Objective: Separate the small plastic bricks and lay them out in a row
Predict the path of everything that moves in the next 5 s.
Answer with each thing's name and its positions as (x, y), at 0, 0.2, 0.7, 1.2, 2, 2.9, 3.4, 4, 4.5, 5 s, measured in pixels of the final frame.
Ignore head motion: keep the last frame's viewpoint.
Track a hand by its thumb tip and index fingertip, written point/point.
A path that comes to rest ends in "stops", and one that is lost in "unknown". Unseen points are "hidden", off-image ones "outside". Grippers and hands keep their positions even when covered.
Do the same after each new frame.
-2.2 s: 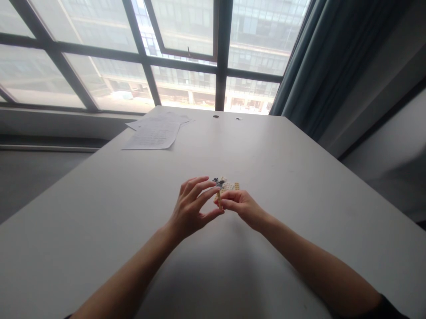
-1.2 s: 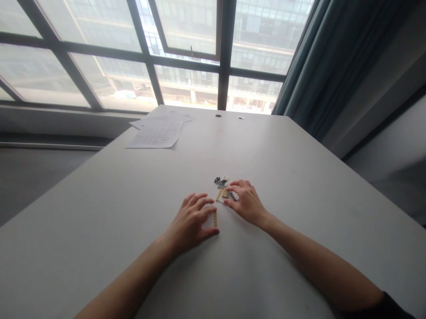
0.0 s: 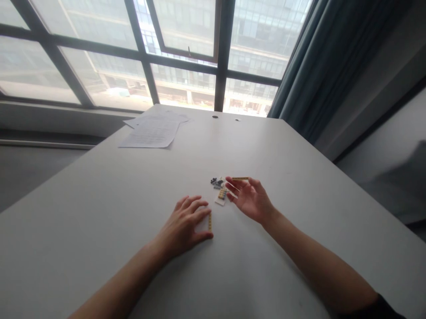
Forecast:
thin tan brick: (240, 178) (247, 183) (216, 222) stops
long wide tan brick: (236, 187) (236, 187) (236, 187) (236, 187) (235, 189) (243, 185) (204, 225) stops
left hand: (210, 233)/(212, 213) (210, 234)/(212, 212) (209, 232)/(213, 214) (210, 232)/(214, 214) (209, 235)/(213, 213) (200, 223)/(201, 211) (197, 218)/(198, 216) (194, 219)/(196, 215) (203, 233)/(206, 216) (204, 232)/(207, 216)
right hand: (245, 178)/(227, 181) (252, 181)/(231, 185) (217, 234)/(215, 215) (214, 235)/(213, 215) (238, 194)/(237, 181) (248, 188)/(237, 187) (207, 235)/(205, 217) (210, 234)/(207, 213) (213, 238)/(211, 214) (212, 237)/(211, 215)

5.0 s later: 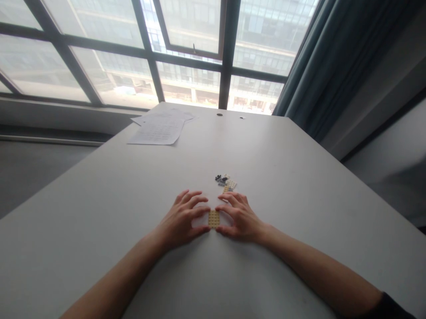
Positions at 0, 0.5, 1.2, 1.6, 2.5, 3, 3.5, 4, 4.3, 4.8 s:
short tan brick: (226, 190) (226, 190) (226, 190) (226, 190) (226, 190) (226, 190) (226, 190) (228, 187) (246, 178) (225, 211)
left hand: (208, 227)/(211, 211) (198, 218)/(199, 207) (198, 216)/(200, 213) (198, 216)/(200, 212) (197, 217)/(200, 212) (197, 217)/(199, 212) (197, 217)/(200, 207) (198, 216)/(200, 208) (198, 215)/(200, 208) (209, 219)/(211, 210)
right hand: (216, 231)/(215, 211) (221, 228)/(220, 206) (209, 231)/(211, 210) (209, 229)/(211, 208) (214, 228)/(216, 207) (213, 228)/(214, 209) (226, 196)/(227, 185) (228, 187)/(226, 184) (252, 176)/(236, 181) (225, 219)/(223, 207)

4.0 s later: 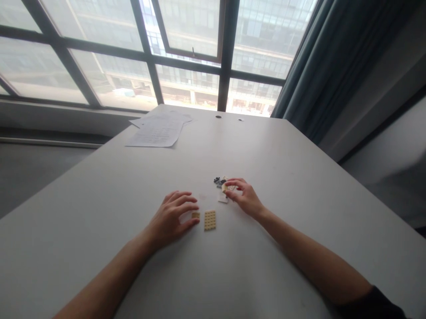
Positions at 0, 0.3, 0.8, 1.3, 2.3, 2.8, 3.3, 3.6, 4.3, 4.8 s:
short tan brick: (226, 190) (245, 180) (223, 214) stops
thin grey brick: hidden (233, 197) (231, 195) (230, 194) (232, 212) (230, 214) stops
thin grey brick: hidden (231, 195) (231, 195) (231, 195) (231, 195) (231, 195) (231, 195) (231, 195) (233, 195) (232, 213)
left hand: (196, 219)/(198, 211) (197, 218)/(198, 210) (207, 222)/(209, 213) (225, 219)/(226, 207) (227, 219)/(228, 210) (225, 221)/(225, 209) (224, 220)/(224, 212) (224, 221)/(223, 205) (218, 212)/(216, 201) (220, 218)/(221, 210)
right hand: (227, 189)/(225, 186) (250, 179)/(235, 184) (224, 221)/(222, 209) (230, 198)/(230, 187) (234, 220)/(230, 208) (232, 220)/(230, 206) (231, 220)/(228, 209) (234, 215)/(231, 201) (236, 201)/(232, 194) (234, 221)/(231, 210)

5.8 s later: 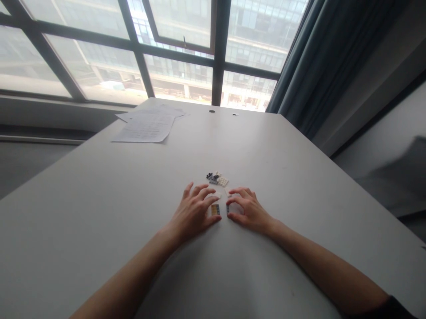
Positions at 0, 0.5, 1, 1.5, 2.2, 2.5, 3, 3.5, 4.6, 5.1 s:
smooth white tile: (216, 196) (216, 196) (216, 196) (216, 196) (216, 196) (216, 196) (216, 196) (219, 194) (212, 235) (216, 231)
smooth white tile: hidden hidden hidden hidden hidden hidden (229, 194) (229, 193) (222, 234) (220, 231)
left hand: (217, 216)/(218, 201) (187, 217)/(188, 210) (188, 215)/(188, 212) (190, 216)/(192, 211) (181, 216)/(182, 211) (182, 217)/(183, 209) (198, 200)/(200, 195) (223, 196)/(213, 196) (213, 242)/(214, 233) (213, 245)/(216, 236)
right hand: (230, 216)/(227, 205) (205, 229)/(208, 204) (198, 229)/(203, 210) (197, 228)/(201, 210) (194, 229)/(199, 211) (194, 229)/(198, 208) (236, 198)/(230, 190) (231, 196)/(227, 189) (228, 240)/(222, 233) (228, 240)/(220, 237)

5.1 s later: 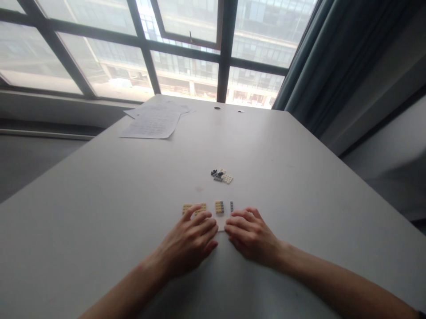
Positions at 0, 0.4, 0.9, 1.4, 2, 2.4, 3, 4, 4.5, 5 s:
thin grey brick: (218, 180) (218, 180) (218, 180) (218, 180) (212, 183) (211, 182) (212, 184) (238, 206) (233, 206) (233, 206)
white studded brick: (228, 180) (228, 180) (228, 180) (228, 180) (229, 184) (231, 186) (232, 187) (243, 205) (242, 205) (236, 205)
left hand: (216, 240)/(219, 231) (201, 209)/(204, 202) (175, 185)/(175, 184) (196, 185)/(197, 181) (208, 182)/(208, 181) (214, 185)/(210, 182) (211, 188)/(213, 183) (239, 210)/(240, 205) (233, 203)/(234, 191) (191, 191)/(188, 184)
right hand: (231, 236)/(223, 232) (238, 213)/(234, 203) (230, 211)/(226, 202) (235, 186)/(235, 178) (233, 186)/(233, 182) (231, 187)/(235, 188) (238, 193)/(230, 189) (245, 211)/(242, 202) (242, 211)/(240, 201) (237, 209)/(235, 201)

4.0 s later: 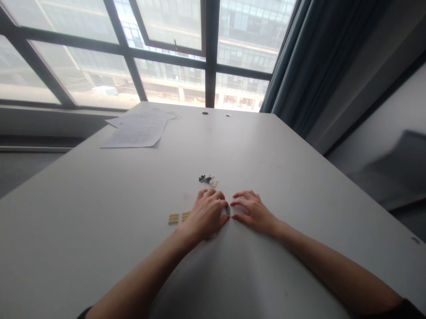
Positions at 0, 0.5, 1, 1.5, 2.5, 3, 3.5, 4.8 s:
white studded brick: (215, 183) (215, 183) (215, 183) (215, 183) (229, 208) stops
left hand: (228, 215)/(229, 210) (222, 208)/(222, 196) (177, 200)/(175, 193) (160, 192)/(159, 189) (162, 196)/(162, 194) (162, 196)/(162, 194) (161, 196)/(161, 195) (167, 194)/(168, 190)
right hand: (234, 216)/(231, 206) (232, 216)/(229, 206) (227, 214)/(224, 206) (220, 190)/(221, 181) (232, 212)/(229, 203) (232, 211)/(228, 199) (215, 185)/(210, 183) (229, 189)/(221, 187)

